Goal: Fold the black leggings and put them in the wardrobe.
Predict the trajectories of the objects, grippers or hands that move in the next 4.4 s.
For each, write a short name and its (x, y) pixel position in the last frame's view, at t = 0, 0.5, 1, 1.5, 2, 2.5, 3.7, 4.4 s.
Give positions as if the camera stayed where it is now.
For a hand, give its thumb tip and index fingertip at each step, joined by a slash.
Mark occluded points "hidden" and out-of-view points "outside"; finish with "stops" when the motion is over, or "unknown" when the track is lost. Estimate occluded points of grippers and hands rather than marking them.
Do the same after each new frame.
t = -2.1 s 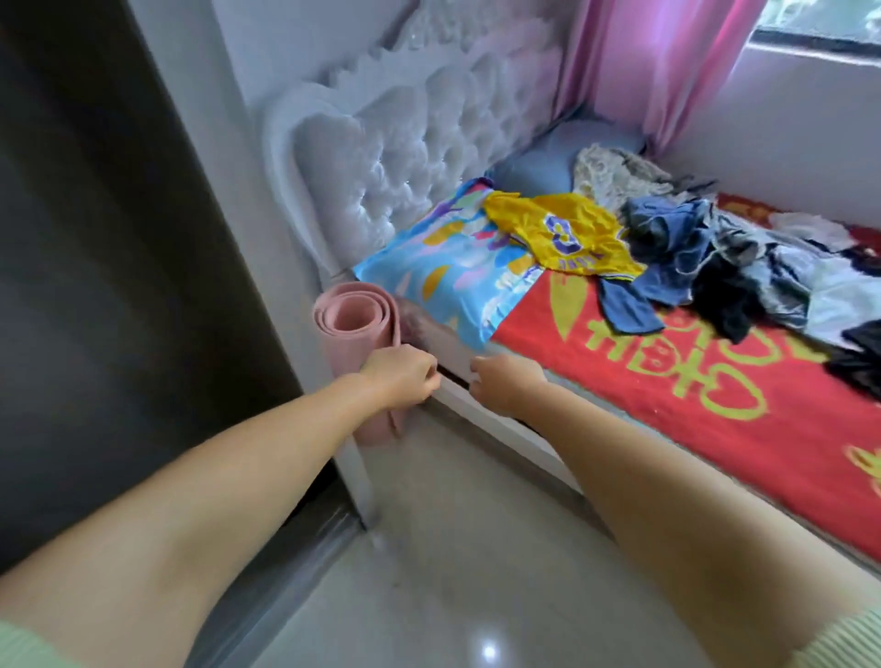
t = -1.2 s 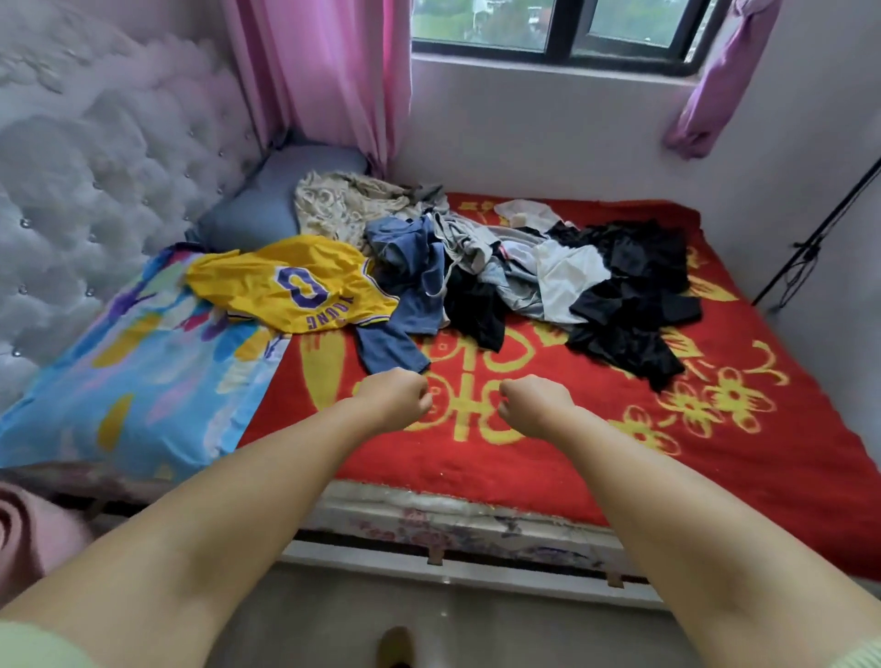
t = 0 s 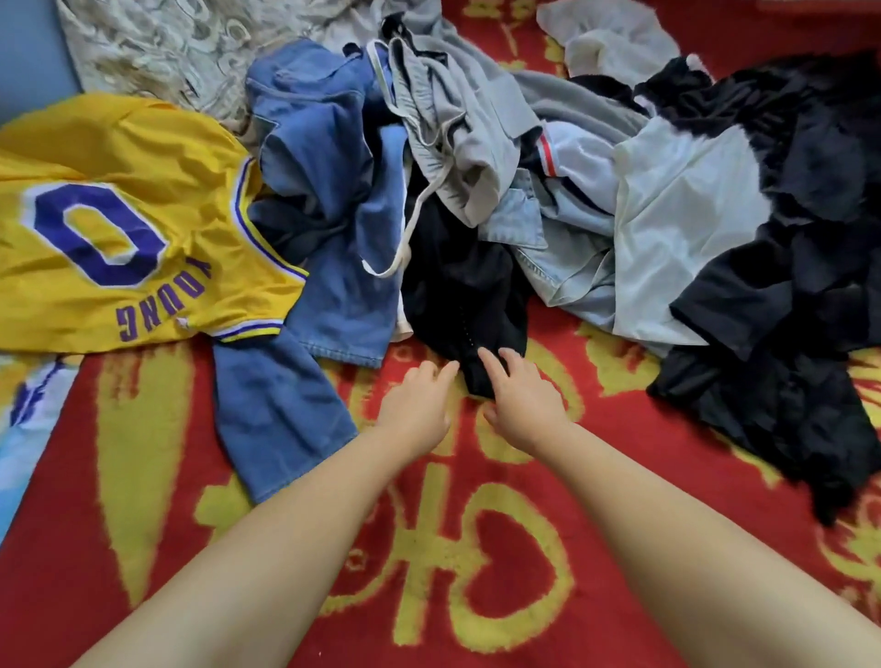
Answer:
black long-sleeved top: (464, 296) (458, 292) (445, 337) outside outside outside hidden hidden
left hand: (443, 403)/(451, 355) (448, 352)/(460, 346) (449, 406)/(443, 411) outside unknown
right hand: (487, 399)/(484, 344) (496, 359)/(487, 361) (511, 407)/(513, 431) outside unknown

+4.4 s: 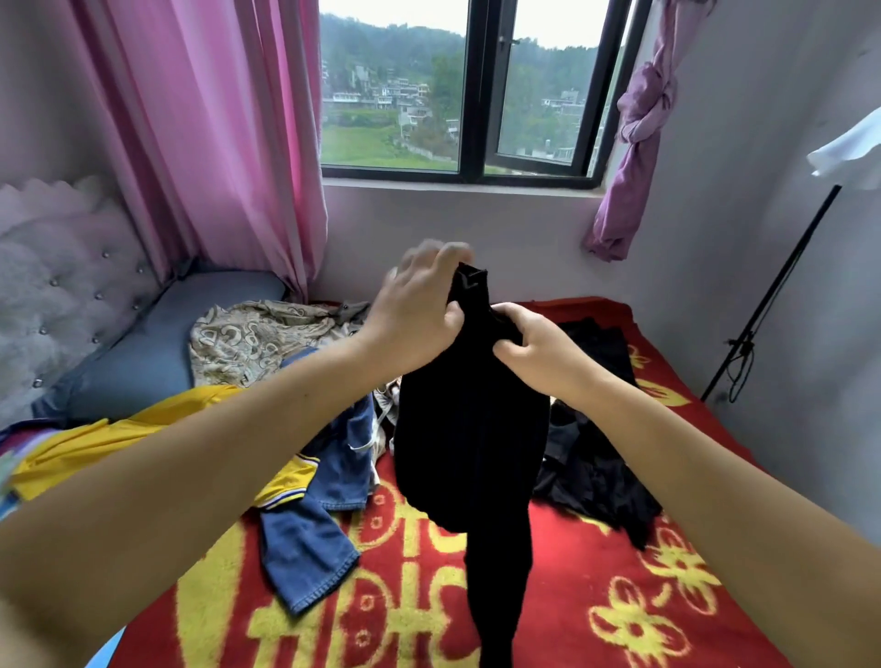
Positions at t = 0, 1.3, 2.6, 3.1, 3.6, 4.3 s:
black long-sleeved top: (472, 427) (505, 338) (442, 560) (436, 561) (420, 545) (427, 548)
left hand: (453, 309)/(467, 263) (428, 266)/(444, 248) (457, 648)/(470, 619) (449, 634)/(457, 627) (473, 562)/(459, 546) (477, 583)/(463, 562)
right hand: (495, 343)/(473, 315) (589, 348)/(588, 330) (605, 541)/(609, 543) (648, 585)/(652, 598) (524, 485)/(518, 477) (512, 485)/(525, 477)

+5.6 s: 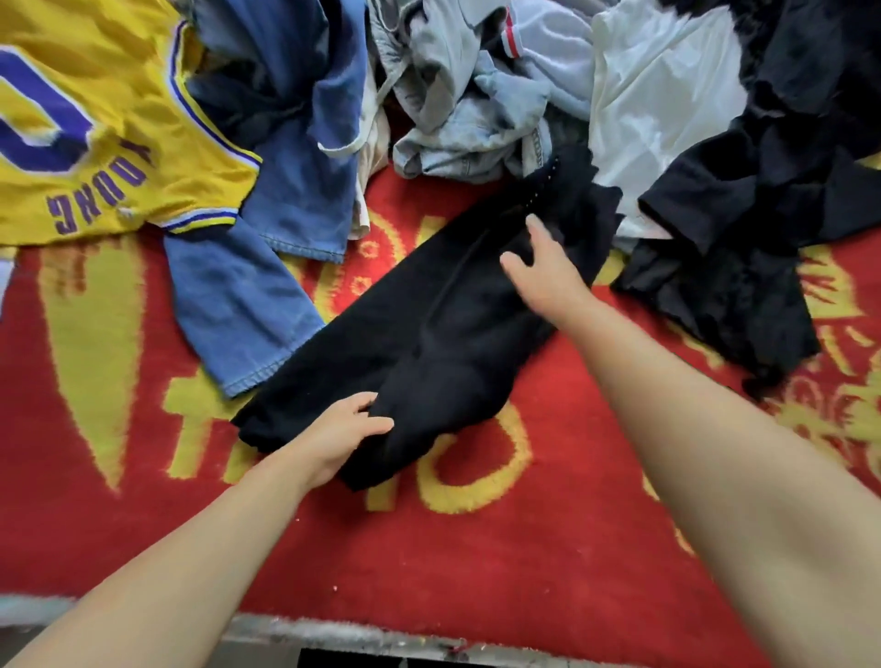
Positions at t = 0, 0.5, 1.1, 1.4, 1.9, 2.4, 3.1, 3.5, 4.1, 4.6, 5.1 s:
black long-sleeved top: (440, 331) (441, 330) (448, 406) (473, 420) (486, 363) (486, 364) (476, 393) (475, 388) (480, 391) (479, 379) (482, 355)
left hand: (394, 430)/(405, 408) (286, 398)/(274, 361) (344, 565)/(357, 568) (392, 514)/(414, 525) (455, 419)/(458, 374) (391, 460)/(458, 415) (461, 336)/(466, 298) (464, 384)/(463, 341) (469, 393)/(469, 348) (407, 429)/(452, 394) (415, 370)/(461, 325)
right hand: (505, 253)/(533, 215) (373, 512)/(363, 431) (466, 546)/(416, 522) (525, 569)/(468, 522) (513, 446)/(521, 392) (512, 482)/(471, 420) (515, 360)/(524, 323) (483, 386)/(494, 349) (492, 395)/(509, 357) (486, 479)/(471, 405) (504, 401)/(484, 331)

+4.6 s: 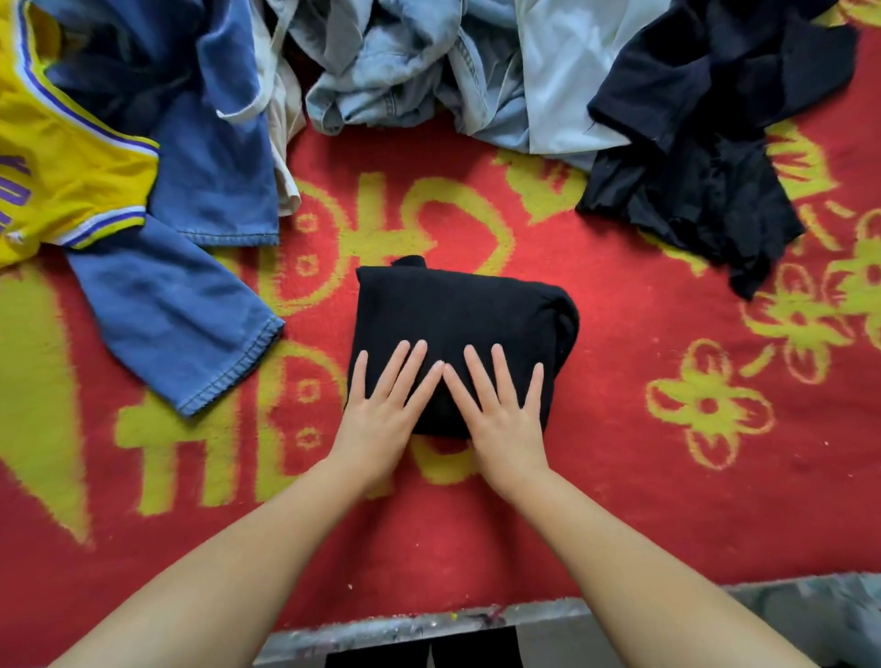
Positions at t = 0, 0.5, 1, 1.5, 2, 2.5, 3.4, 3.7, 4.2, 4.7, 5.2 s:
black long-sleeved top: (458, 337) (450, 306) outside hidden hidden outside outside outside outside stops
left hand: (393, 406)/(432, 360) (380, 339)/(420, 278) outside unknown
right hand: (488, 440)/(456, 367) (485, 351)/(447, 278) outside unknown

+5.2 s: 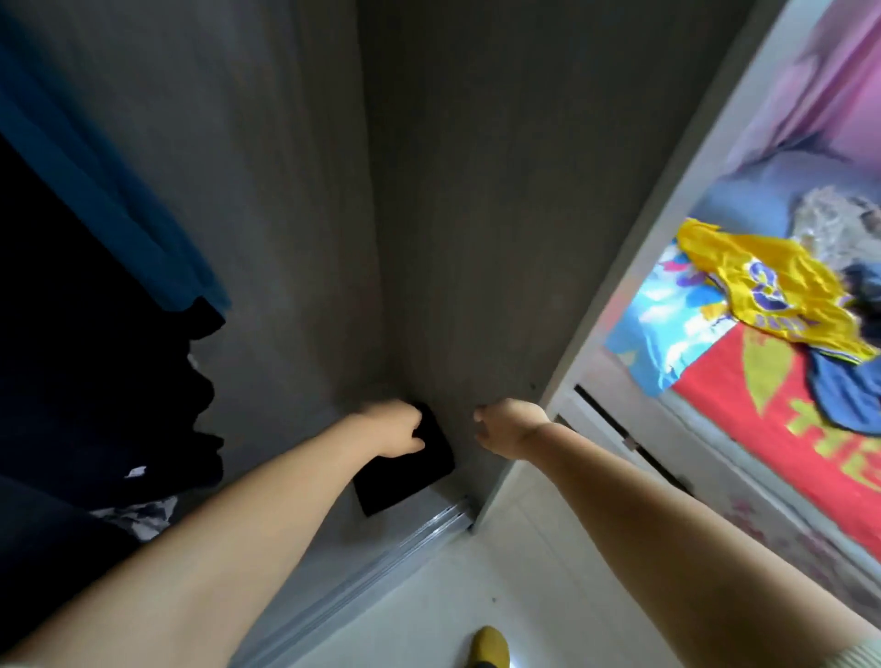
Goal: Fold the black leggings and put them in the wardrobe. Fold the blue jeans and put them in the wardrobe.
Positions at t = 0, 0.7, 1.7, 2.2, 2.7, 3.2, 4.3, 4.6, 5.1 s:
blue jeans: (847, 386) (847, 386) (847, 386) (847, 386) (847, 386) (880, 363) outside outside outside
left hand: (424, 439)/(410, 426) (861, 567)/(821, 538) outside outside (843, 425)/(850, 403) (843, 404)/(841, 404) outside outside outside
right hand: (477, 426)/(477, 418) outside outside outside outside outside/(870, 424) outside outside outside

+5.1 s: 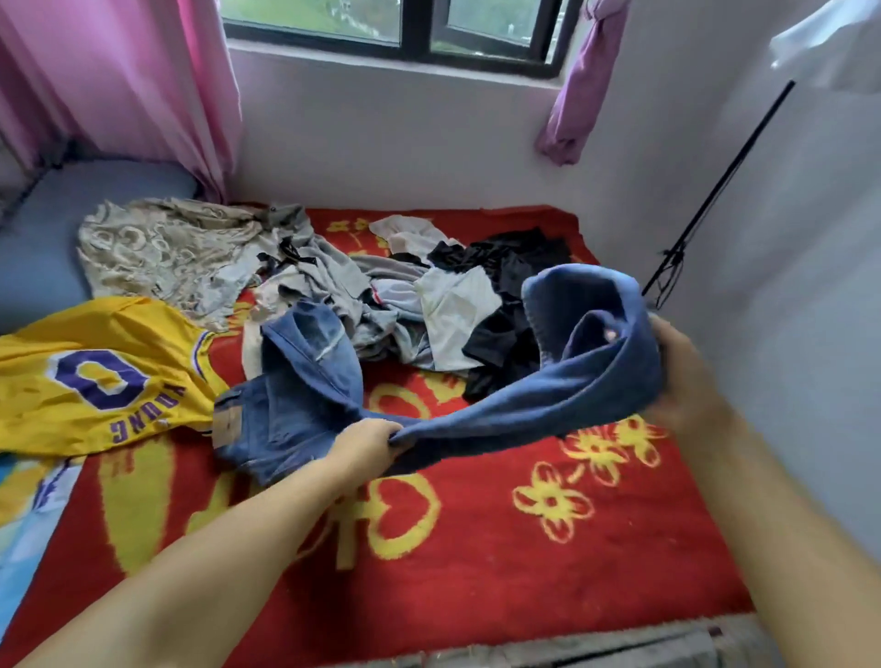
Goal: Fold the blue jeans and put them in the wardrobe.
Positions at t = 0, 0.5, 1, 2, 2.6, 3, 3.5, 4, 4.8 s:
blue jeans: (351, 413) (384, 485) (364, 481) (292, 427) outside outside (374, 487) (394, 452) (447, 483)
left hand: (404, 438)/(400, 450) (351, 448)/(353, 435) (258, 537)/(241, 537) (291, 449)/(284, 451) outside unknown
right hand: (612, 313)/(602, 319) (496, 473)/(494, 458) (349, 521)/(345, 499) (354, 314)/(351, 316) (67, 239)/(19, 214) (342, 138)/(337, 134) (571, 466)/(558, 463) (505, 525)/(515, 532) (546, 534)/(547, 544)

